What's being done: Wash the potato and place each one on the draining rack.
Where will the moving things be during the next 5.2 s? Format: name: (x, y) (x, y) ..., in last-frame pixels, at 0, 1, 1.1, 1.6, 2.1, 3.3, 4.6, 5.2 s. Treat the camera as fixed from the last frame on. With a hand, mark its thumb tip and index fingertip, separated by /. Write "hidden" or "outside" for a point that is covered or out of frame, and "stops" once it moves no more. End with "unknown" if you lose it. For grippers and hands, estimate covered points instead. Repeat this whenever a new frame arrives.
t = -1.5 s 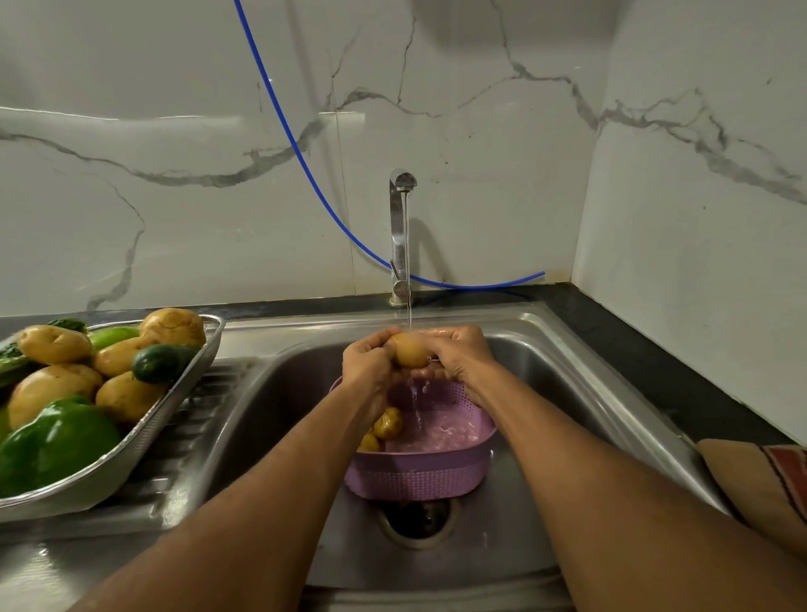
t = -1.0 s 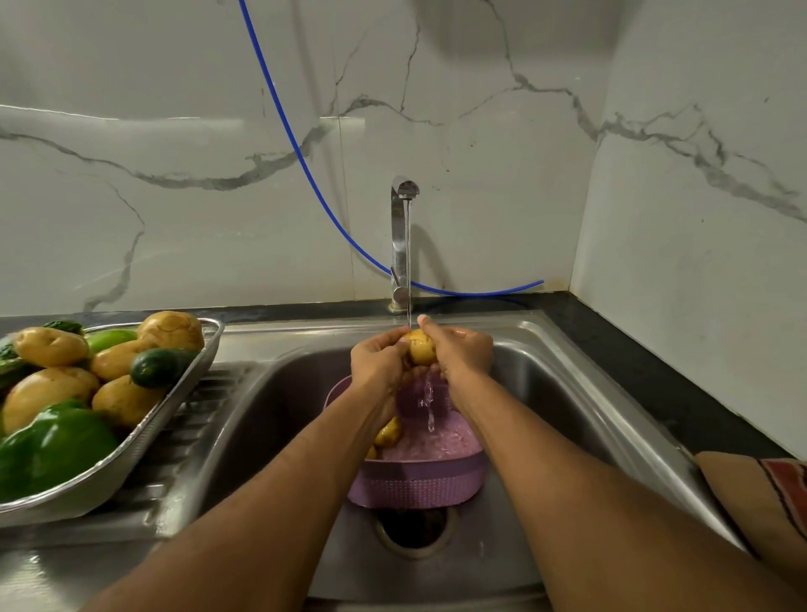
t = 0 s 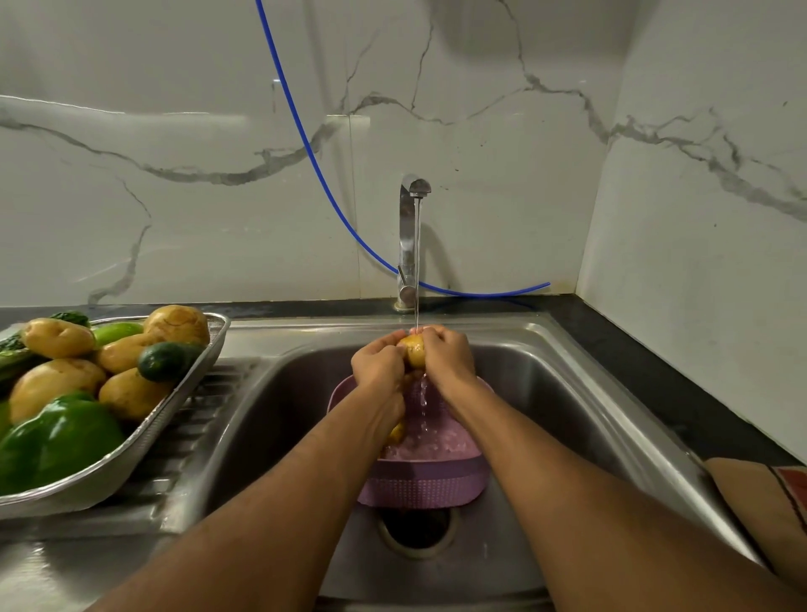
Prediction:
large yellow potato: (412, 351) (410, 343) (410, 342) (429, 339) (415, 362) (415, 365) (406, 351) hidden
left hand: (402, 358)/(408, 336) (410, 322)/(428, 331) (399, 331)/(421, 350) (435, 339)/(435, 341) (402, 343)/(412, 379) (420, 381)/(407, 358) (416, 346)/(437, 370) (407, 338)/(415, 346)
right hand: (429, 328)/(417, 334) (436, 311)/(428, 346) (432, 312)/(424, 346) (458, 329)/(441, 353) (424, 334)/(422, 357) (403, 355)/(417, 362) (406, 339)/(392, 359) (410, 337)/(402, 344)

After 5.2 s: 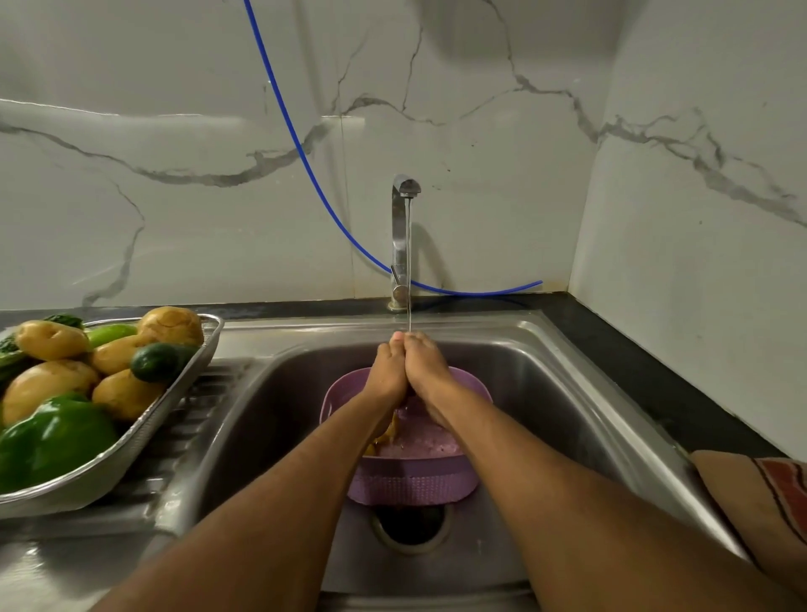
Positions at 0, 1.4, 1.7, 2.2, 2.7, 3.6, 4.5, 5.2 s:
large yellow potato: hidden hidden (426, 349) (416, 358) (414, 359) (390, 375) (272, 275) (105, 340)
left hand: (400, 337)/(408, 344) (391, 320)/(411, 350) (425, 367)/(425, 329) (409, 373)/(427, 368) (406, 356)/(411, 343) (387, 385)/(383, 359) (281, 296)/(268, 249) (102, 367)/(111, 312)
right hand: (403, 336)/(395, 343) (408, 322)/(391, 328) (425, 337)/(409, 346) (417, 365)/(417, 339) (412, 348)/(409, 326) (409, 354)/(401, 372) (354, 458)/(349, 451) (371, 458)/(368, 444)

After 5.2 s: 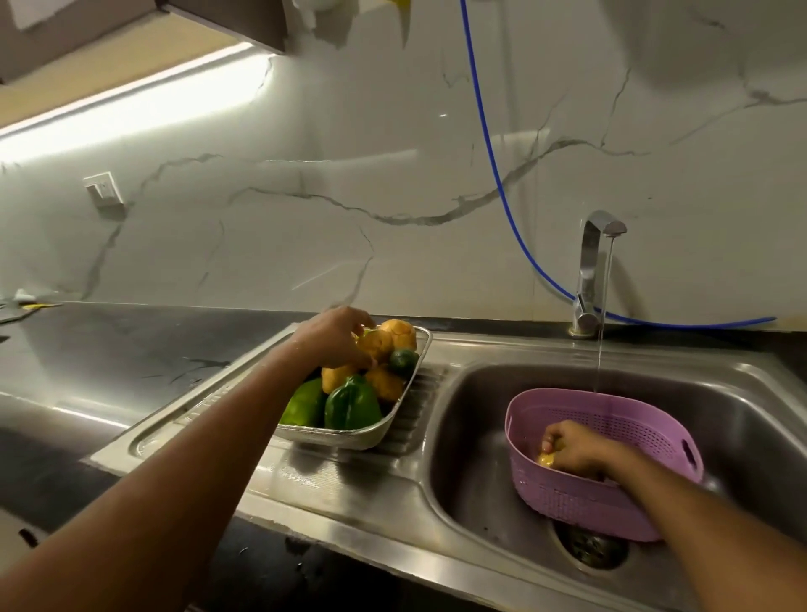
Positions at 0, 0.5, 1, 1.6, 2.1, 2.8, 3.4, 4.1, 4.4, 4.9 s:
small yellow potato: (547, 458) (577, 437) (600, 403) (603, 390) (609, 389) (614, 384) (605, 386) (595, 385) (592, 385) (598, 380)
left hand: (374, 362)/(375, 324) (530, 357)/(544, 334) (603, 408)/(597, 389) (602, 388)/(600, 373) (603, 380)/(607, 373) (602, 381)/(609, 368) (597, 389)/(613, 384) (601, 372)/(617, 379) (588, 382)/(590, 378) (583, 379)/(585, 372)
right hand: (549, 474)/(547, 461) (575, 435)/(581, 443) (604, 384)/(596, 408) (598, 364)/(598, 383) (607, 371)/(605, 381) (613, 366)/(613, 373) (610, 375)/(602, 368) (629, 352)/(614, 379) (598, 372)/(594, 389) (597, 374)/(612, 374)

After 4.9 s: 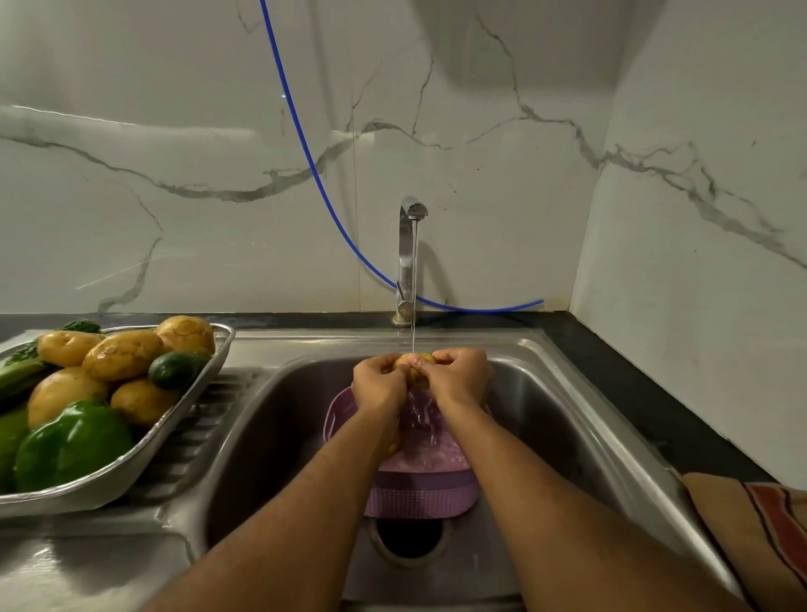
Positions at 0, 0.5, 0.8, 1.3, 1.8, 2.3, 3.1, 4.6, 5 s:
small yellow potato: (414, 366) (416, 366) (414, 358) (417, 360) (421, 362) (407, 367) (413, 361) hidden (416, 383)
left hand: (401, 367)/(403, 359) (412, 356)/(418, 367) (418, 358)/(419, 348) (403, 346)/(411, 351) (410, 347)/(416, 344) (397, 373)/(414, 406) (405, 348)/(423, 360) (387, 354)/(405, 359) (406, 364)/(422, 363)
right hand: (413, 360)/(426, 359) (430, 355)/(427, 344) (427, 349)/(417, 360) (416, 343)/(413, 342) (431, 339)/(420, 371) (427, 329)/(425, 348) (421, 335)/(416, 351) (400, 371)/(391, 362) (416, 362)/(413, 368)

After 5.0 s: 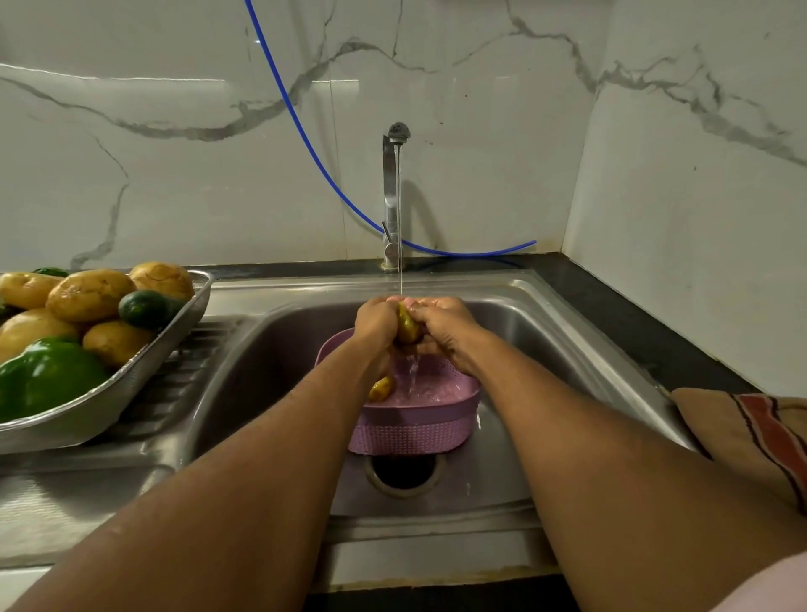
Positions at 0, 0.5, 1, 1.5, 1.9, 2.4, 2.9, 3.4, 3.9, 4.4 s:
small yellow potato: (406, 324) (399, 304) (398, 306) (398, 308) hidden hidden hidden (402, 310) (398, 312) (396, 300)
left hand: (395, 306)/(411, 304) (399, 297)/(387, 307) (409, 277)/(412, 285) (382, 303)/(409, 334) (416, 284)/(411, 302) (382, 282)/(397, 318) (386, 287)/(395, 305) (410, 314)/(404, 306) (387, 325)/(401, 321) (382, 313)/(396, 318)
right hand: (405, 302)/(402, 309) (407, 289)/(398, 301) (417, 281)/(401, 312) (412, 278)/(406, 305) (422, 288)/(408, 323) (394, 280)/(390, 296) (393, 283)/(394, 295) (416, 295)/(405, 309) (397, 311)/(388, 314) (384, 298)/(390, 303)

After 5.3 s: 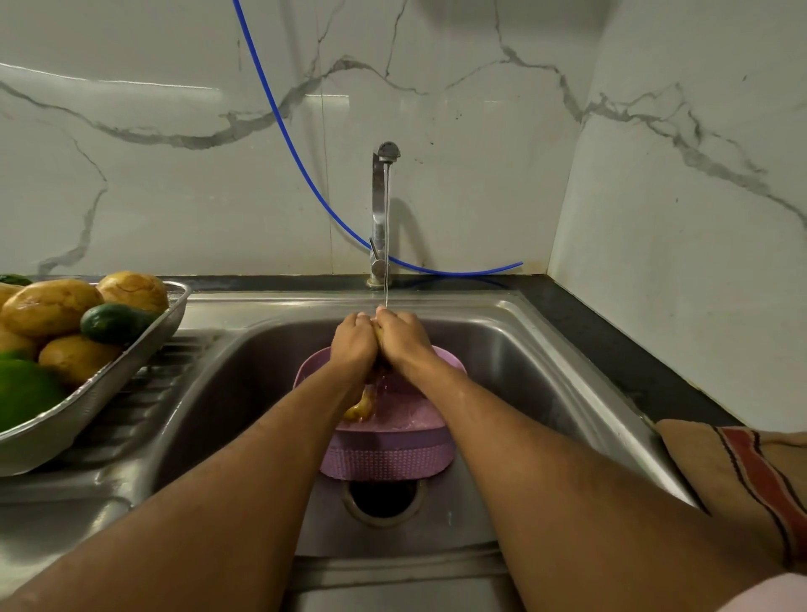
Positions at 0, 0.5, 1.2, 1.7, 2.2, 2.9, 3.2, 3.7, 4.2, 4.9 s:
small yellow potato: (378, 333) hidden hidden hidden (256, 321) (61, 269) (75, 273) stops
left hand: (362, 317)/(377, 323) (384, 291)/(396, 298) (378, 310)/(383, 335) (363, 386)/(364, 382) (273, 328)/(266, 304) (59, 281)/(92, 248) (110, 251)/(130, 223) (354, 305)/(374, 286) (381, 421)/(367, 409) (388, 406)/(368, 399)
right hand: (382, 306)/(371, 323) (399, 292)/(380, 330) (391, 323)/(391, 354) (372, 339)/(371, 373) (381, 362)/(379, 375) (381, 379)/(377, 390) (378, 381)/(374, 392) (389, 369)/(386, 364) (390, 381)/(390, 377) (395, 396)/(379, 404)

